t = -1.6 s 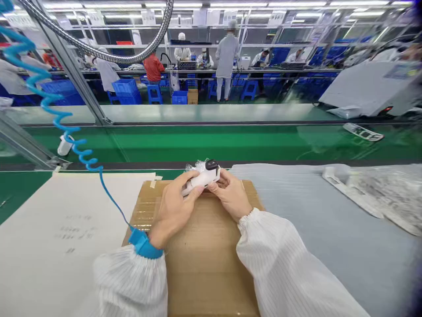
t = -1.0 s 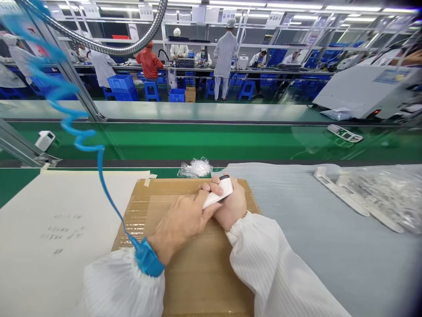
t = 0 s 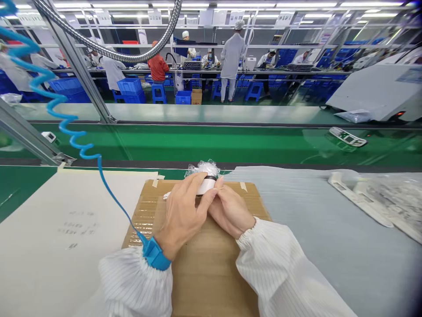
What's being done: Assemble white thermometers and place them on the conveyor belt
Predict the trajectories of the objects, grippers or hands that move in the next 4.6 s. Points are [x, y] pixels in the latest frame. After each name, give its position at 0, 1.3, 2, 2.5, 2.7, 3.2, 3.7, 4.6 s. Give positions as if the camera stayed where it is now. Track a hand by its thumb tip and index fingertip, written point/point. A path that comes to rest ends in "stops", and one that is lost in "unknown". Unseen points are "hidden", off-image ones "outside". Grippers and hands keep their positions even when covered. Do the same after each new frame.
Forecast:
white thermometer: [205, 186] [212, 178] [170, 157] [94, 135] [55, 123] stops
left hand: [212, 189]/[209, 174] [199, 178]/[201, 198] [176, 169]/[173, 162] unknown
right hand: [212, 175]/[203, 181] [234, 163]/[217, 163] [226, 167]/[217, 171] [221, 170]/[218, 171] [220, 171]/[219, 172] [211, 186]/[215, 172] stops

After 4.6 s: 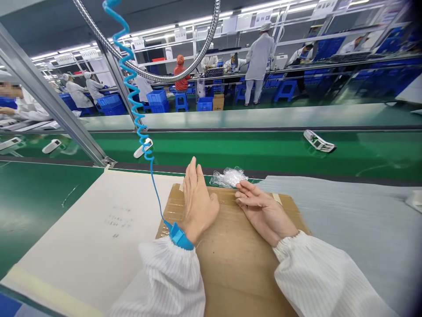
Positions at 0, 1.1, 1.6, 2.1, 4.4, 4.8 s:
white thermometer body with green circuit board: [319, 142] [319, 142] [319, 142] [274, 138] hidden [216, 177]
left hand: [209, 191]/[203, 163] [204, 188]/[212, 176] [202, 190]/[213, 178] [209, 183]/[214, 182] unknown
right hand: [239, 197]/[242, 182] [240, 198]/[242, 185] [243, 194]/[243, 183] [280, 149]/[279, 142] [418, 194]/[412, 184] [392, 161]/[388, 160]

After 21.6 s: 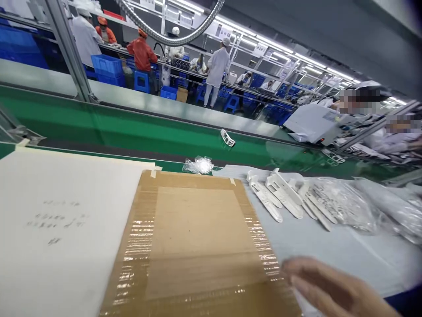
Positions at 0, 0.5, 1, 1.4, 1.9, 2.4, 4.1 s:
white thermometer body with green circuit board: [228, 137] [223, 137] [224, 175] [251, 200] [203, 177] [180, 166] [206, 174]
white plastic thermometer cover: [265, 199] [265, 199] [265, 199] [265, 199] [265, 199] [265, 199] [273, 186]
right hand: [285, 267]/[274, 256] [226, 143]/[225, 138] [239, 149]/[226, 148] [256, 189]/[250, 188] [213, 172]/[211, 174] [205, 177]/[203, 183] [263, 159]/[263, 164]

